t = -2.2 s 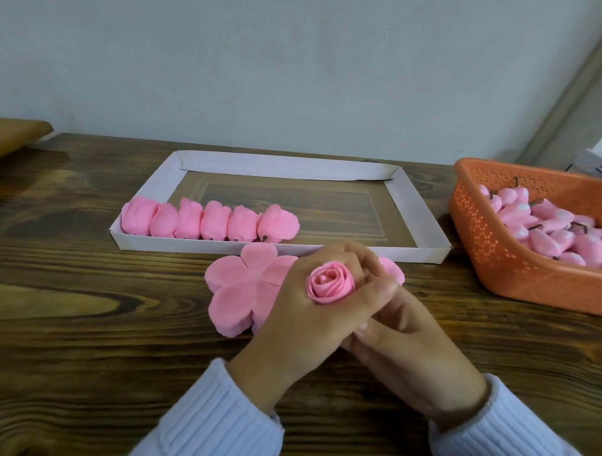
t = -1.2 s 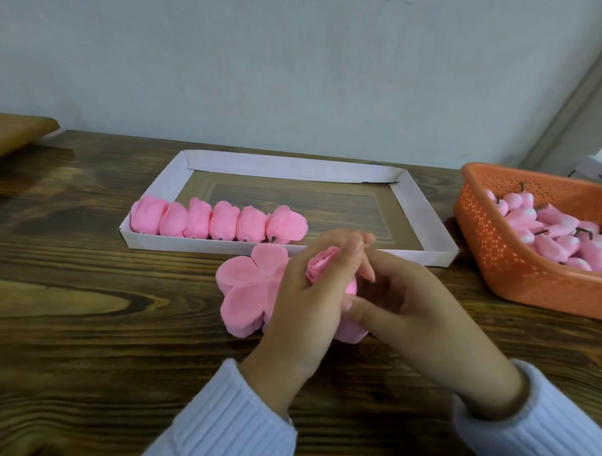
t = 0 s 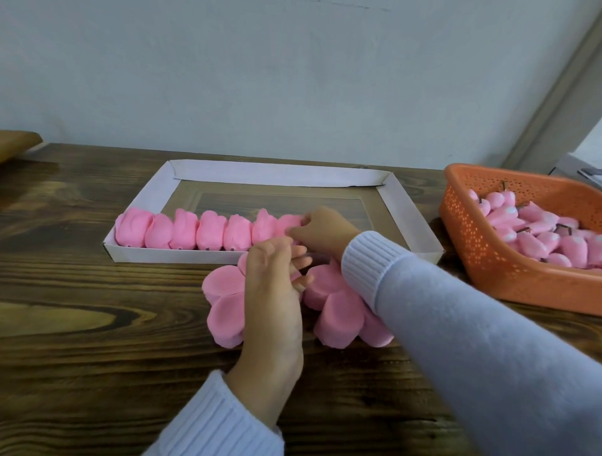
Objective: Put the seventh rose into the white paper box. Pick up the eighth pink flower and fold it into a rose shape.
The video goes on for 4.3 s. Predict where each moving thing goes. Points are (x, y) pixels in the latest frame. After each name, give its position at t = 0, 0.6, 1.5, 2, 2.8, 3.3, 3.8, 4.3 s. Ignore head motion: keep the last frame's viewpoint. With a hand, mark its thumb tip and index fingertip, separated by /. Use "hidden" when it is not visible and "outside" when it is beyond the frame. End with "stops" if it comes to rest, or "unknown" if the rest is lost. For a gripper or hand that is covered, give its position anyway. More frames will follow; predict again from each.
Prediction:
pink foam rose: (291, 227) (306, 231) stops
pink rose bud with stem: hidden hidden hidden hidden (514, 227) (432, 226) (379, 269) (376, 276)
pink five-petal sheet: (346, 296) (346, 296) (346, 296) (359, 289) (354, 285) (336, 281) (337, 275) (365, 265)
left hand: (281, 242)/(294, 237) (295, 242)/(301, 241) (322, 281)/(325, 258) (321, 284)/(326, 273) (332, 254)/(331, 266) (293, 241)/(305, 249) (292, 241)/(307, 251) (316, 231)/(334, 221)
right hand: (290, 231)/(296, 236) (367, 174)/(367, 187) (509, 256)/(516, 257) (512, 251)/(520, 252) (504, 230)/(517, 228) (400, 238)/(404, 225) (365, 276)/(375, 253) (365, 279)/(371, 250)

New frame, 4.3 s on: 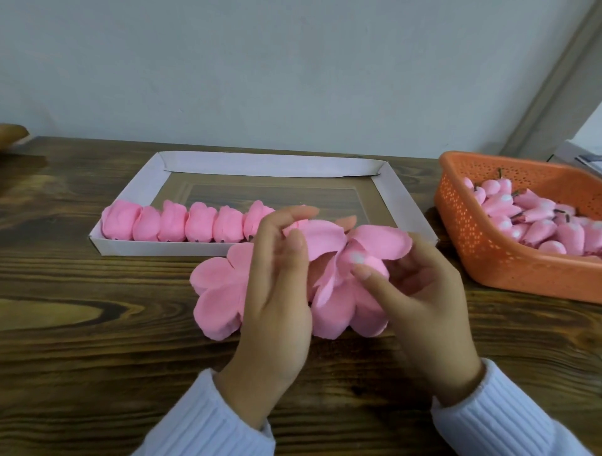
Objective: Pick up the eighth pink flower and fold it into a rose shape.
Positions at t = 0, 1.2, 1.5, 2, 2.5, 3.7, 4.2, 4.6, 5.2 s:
pink rose bud with stem: (365, 265) (318, 273) (317, 267) (349, 287) (354, 302) (374, 285) (418, 265) (412, 269) (408, 271)
pink five-petal sheet: (346, 252) (325, 273) (325, 266) (349, 287) (354, 302) (374, 285) (418, 265) (412, 269) (408, 271)
pink five-petal sheet: (228, 285) (228, 285) (228, 285) (228, 285) (228, 285) (228, 285) (228, 285) (228, 285) (255, 282)
left hand: (300, 218)/(320, 208) (356, 260)/(349, 253) (352, 260)/(335, 243) (377, 306)/(367, 244) (381, 307)/(376, 234) (383, 303)/(343, 208) (237, 228)/(231, 208) (237, 249)/(238, 242) (234, 252)/(243, 235)
right hand: (353, 268)/(360, 239) (347, 296)/(325, 261) (372, 266)/(377, 249) (356, 272)/(352, 257) (349, 286)/(336, 275) (333, 289)/(323, 281) (366, 270)/(389, 267) (364, 270)/(375, 267) (361, 273)/(370, 267)

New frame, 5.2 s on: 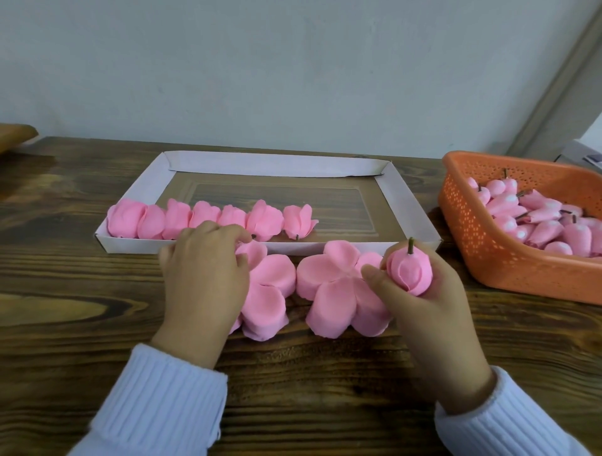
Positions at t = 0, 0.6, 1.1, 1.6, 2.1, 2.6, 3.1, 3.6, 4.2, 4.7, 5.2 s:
pink rose bud with stem: (409, 270) (410, 270) (408, 271) (390, 281) (364, 295) hidden hidden hidden (325, 260) (353, 299) (353, 295)
pink five-petal sheet: (409, 270) (410, 270) (408, 271) (390, 281) (364, 295) hidden hidden hidden hidden hidden hidden
pink five-petal sheet: (256, 279) (260, 250) (285, 268) (302, 254) (350, 237) (366, 272) (372, 280) (373, 299) (337, 257) (362, 296) (358, 291)
left hand: (237, 250)/(246, 234) (236, 206)/(235, 220) (280, 241)/(297, 236) (285, 233)/(278, 222) (341, 255)/(327, 210) (340, 273)/(338, 195) (313, 223)/(307, 192) (369, 278)/(368, 236) (310, 230)/(319, 203) (358, 278)/(357, 199) (374, 297)/(364, 203)
right hand: (362, 272)/(372, 266) (363, 266)/(373, 269) (370, 271)/(377, 271) (338, 281)/(361, 283) (324, 306)/(327, 310) (332, 294)/(348, 312) (337, 316)/(357, 345) (325, 328)/(377, 375) (361, 292)/(357, 249) (351, 276)/(355, 263) (357, 271)/(354, 260)

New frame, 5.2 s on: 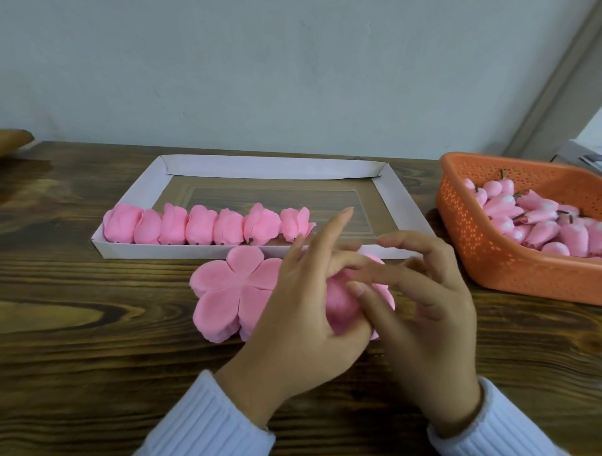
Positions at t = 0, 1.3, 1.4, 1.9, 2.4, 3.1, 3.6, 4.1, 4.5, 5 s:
pink rose bud with stem: (350, 299) (357, 283) (362, 268) (352, 297) (346, 303) (347, 296) (342, 294) (333, 286) (337, 290) (353, 308)
pink five-petal sheet: (352, 299) (357, 283) (368, 269) hidden hidden hidden hidden hidden hidden hidden
left hand: (371, 301)/(360, 206) (371, 306)/(351, 212) (370, 302)/(346, 212) (390, 331)/(389, 274) (404, 319)/(392, 267) (398, 300)/(394, 261) (404, 319)/(377, 245) (384, 279)/(388, 265) (398, 319)/(378, 261) (404, 319)/(409, 266)
right hand: (353, 275)/(351, 265) (367, 275)/(356, 271) (391, 262)/(357, 256) (357, 280)/(315, 281) (337, 292)/(302, 266) (351, 278)/(302, 273) (358, 302)/(308, 269) (358, 271)/(302, 265) (340, 299)/(311, 278) (336, 279)/(309, 270)

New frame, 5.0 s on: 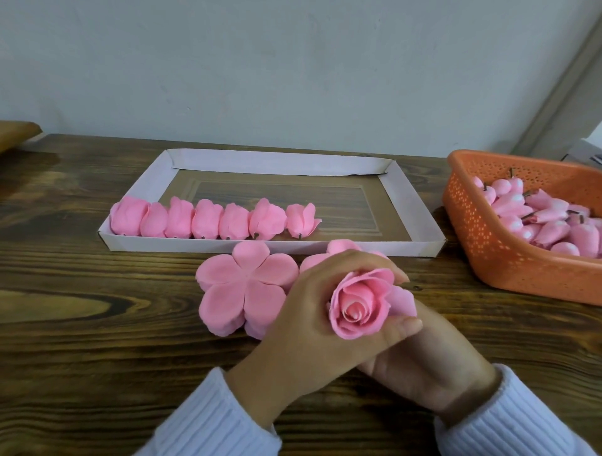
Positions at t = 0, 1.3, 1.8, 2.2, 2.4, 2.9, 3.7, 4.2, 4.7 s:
pink rose bud with stem: (360, 304) (344, 274) (356, 286) (356, 285) (357, 286) (356, 286) (357, 287) (363, 293) (357, 294)
left hand: (412, 317)/(418, 262) (387, 276)/(372, 244) (414, 315)/(388, 244) (409, 301)/(394, 245) (410, 309)/(390, 240) (403, 305)/(382, 239) (410, 304)/(385, 244) (409, 315)/(399, 263) (402, 306)/(387, 278)
right hand: (344, 274)/(316, 265) (369, 278)/(371, 267) (376, 268)/(372, 268) (371, 271)/(379, 257) (377, 270)/(374, 258) (370, 280)/(358, 251) (375, 270)/(391, 244) (380, 269)/(413, 244) (386, 264)/(405, 247)

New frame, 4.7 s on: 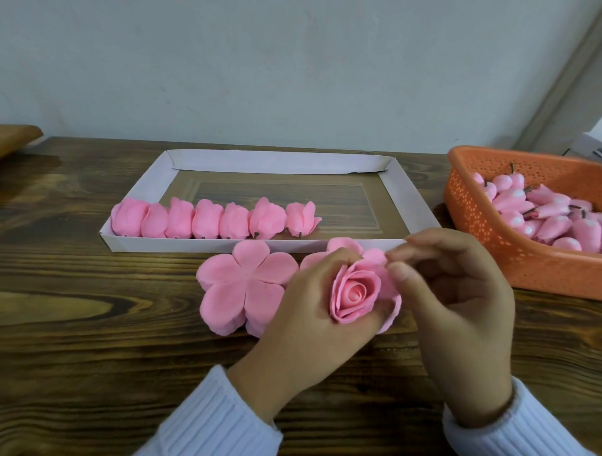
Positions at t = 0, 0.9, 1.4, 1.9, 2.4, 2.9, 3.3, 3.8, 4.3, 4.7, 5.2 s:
pink rose bud with stem: (357, 291) (347, 285) (341, 285) (341, 282) (338, 287) (330, 284) (345, 288) (361, 299) (361, 297) (370, 322) (362, 297)
left hand: (401, 303)/(386, 275) (411, 315)/(385, 263) (411, 309)/(386, 268) (405, 298)/(382, 274) (407, 305)/(382, 287) (397, 293)/(376, 286) (404, 307)/(392, 301) (412, 343)/(419, 306) (405, 312)/(414, 316) (387, 277)/(415, 316) (400, 340)/(409, 321)
right hand: (385, 261)/(404, 244) (339, 291)/(298, 274) (353, 292)/(306, 265) (360, 284)/(304, 259) (367, 290)/(306, 263) (360, 275)/(320, 260) (392, 263)/(384, 257) (395, 277)/(390, 285) (400, 278)/(392, 288) (402, 291)/(394, 311) (396, 290)/(385, 297)

